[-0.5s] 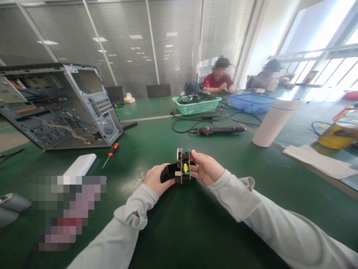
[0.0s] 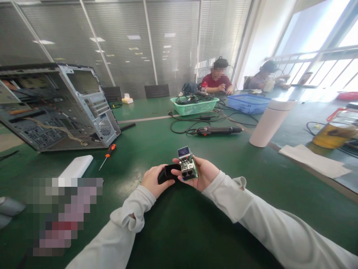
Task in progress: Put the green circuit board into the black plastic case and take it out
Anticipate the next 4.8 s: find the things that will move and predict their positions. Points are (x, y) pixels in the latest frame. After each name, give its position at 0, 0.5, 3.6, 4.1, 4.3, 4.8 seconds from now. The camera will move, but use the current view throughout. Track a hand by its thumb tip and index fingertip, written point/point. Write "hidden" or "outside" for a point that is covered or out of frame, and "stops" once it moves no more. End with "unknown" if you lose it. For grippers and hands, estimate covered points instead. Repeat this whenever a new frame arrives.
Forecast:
green circuit board: (187, 164) (201, 167) hidden (328, 186) stops
black plastic case: (173, 172) (176, 173) (180, 172) stops

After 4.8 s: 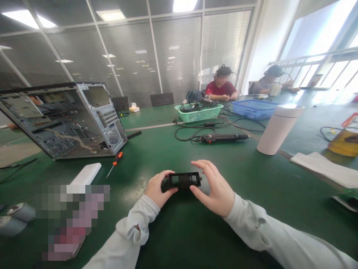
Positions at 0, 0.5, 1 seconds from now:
black plastic case: (184, 181) (181, 174) (189, 172)
left hand: (175, 188)/(174, 174) (170, 177)/(166, 163) (164, 178)/(172, 170)
right hand: (195, 186)/(192, 166) (191, 184)/(193, 173) (203, 172)/(196, 190)

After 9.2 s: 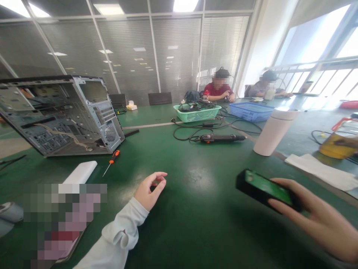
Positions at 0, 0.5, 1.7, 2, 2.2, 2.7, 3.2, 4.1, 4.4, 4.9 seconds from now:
green circuit board: (267, 186) (186, 182) (184, 178) (182, 184) (182, 182) (182, 180) (183, 181) (185, 183) (183, 184) (173, 184)
black plastic case: (265, 193) (186, 189) (184, 187) (183, 185) (183, 183) (183, 182) (183, 190) (186, 189) (184, 191) (175, 192)
left hand: (164, 180)/(166, 176) (173, 197)/(171, 176) (175, 189)/(170, 178) (172, 191)/(169, 171) (172, 189)/(169, 171) (172, 188)/(171, 171) (168, 182)/(169, 178) (174, 194)/(173, 176) stops
right hand: (259, 198)/(256, 181) (192, 189)/(190, 174) (196, 183)/(195, 179) (198, 192)/(190, 175) (196, 192)/(190, 176) (197, 190)/(191, 174) (190, 180)/(191, 201) (198, 191)/(186, 179) (196, 191)/(183, 177) (172, 187)/(172, 180)

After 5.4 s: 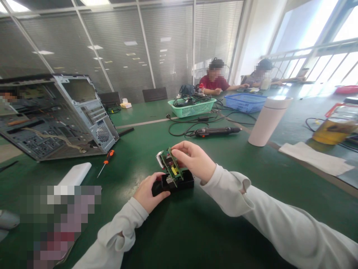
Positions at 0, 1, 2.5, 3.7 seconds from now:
green circuit board: (171, 166) (186, 168) hidden (316, 178)
black plastic case: (180, 183) (172, 182) (178, 181) (179, 173)
left hand: (167, 192)/(165, 176) (167, 191)/(165, 176) (167, 192)/(166, 178) (156, 177)/(160, 172)
right hand: (170, 152)/(172, 152) (177, 160)/(160, 164) (258, 182)/(253, 162) (187, 163)/(186, 171)

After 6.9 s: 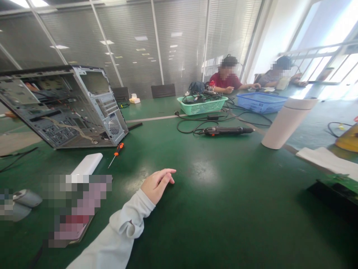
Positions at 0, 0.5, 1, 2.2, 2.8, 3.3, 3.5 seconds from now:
green circuit board: hidden hidden (275, 177) (183, 162) hidden hidden hidden
black plastic case: hidden hidden (273, 183) (184, 169) (181, 170) (179, 169) (185, 171)
left hand: (170, 173)/(176, 173) (170, 174)/(176, 173) (172, 177)/(176, 173) (172, 181)/(172, 161) (169, 170)/(167, 174) (168, 170)/(168, 167) (174, 183)/(172, 164)

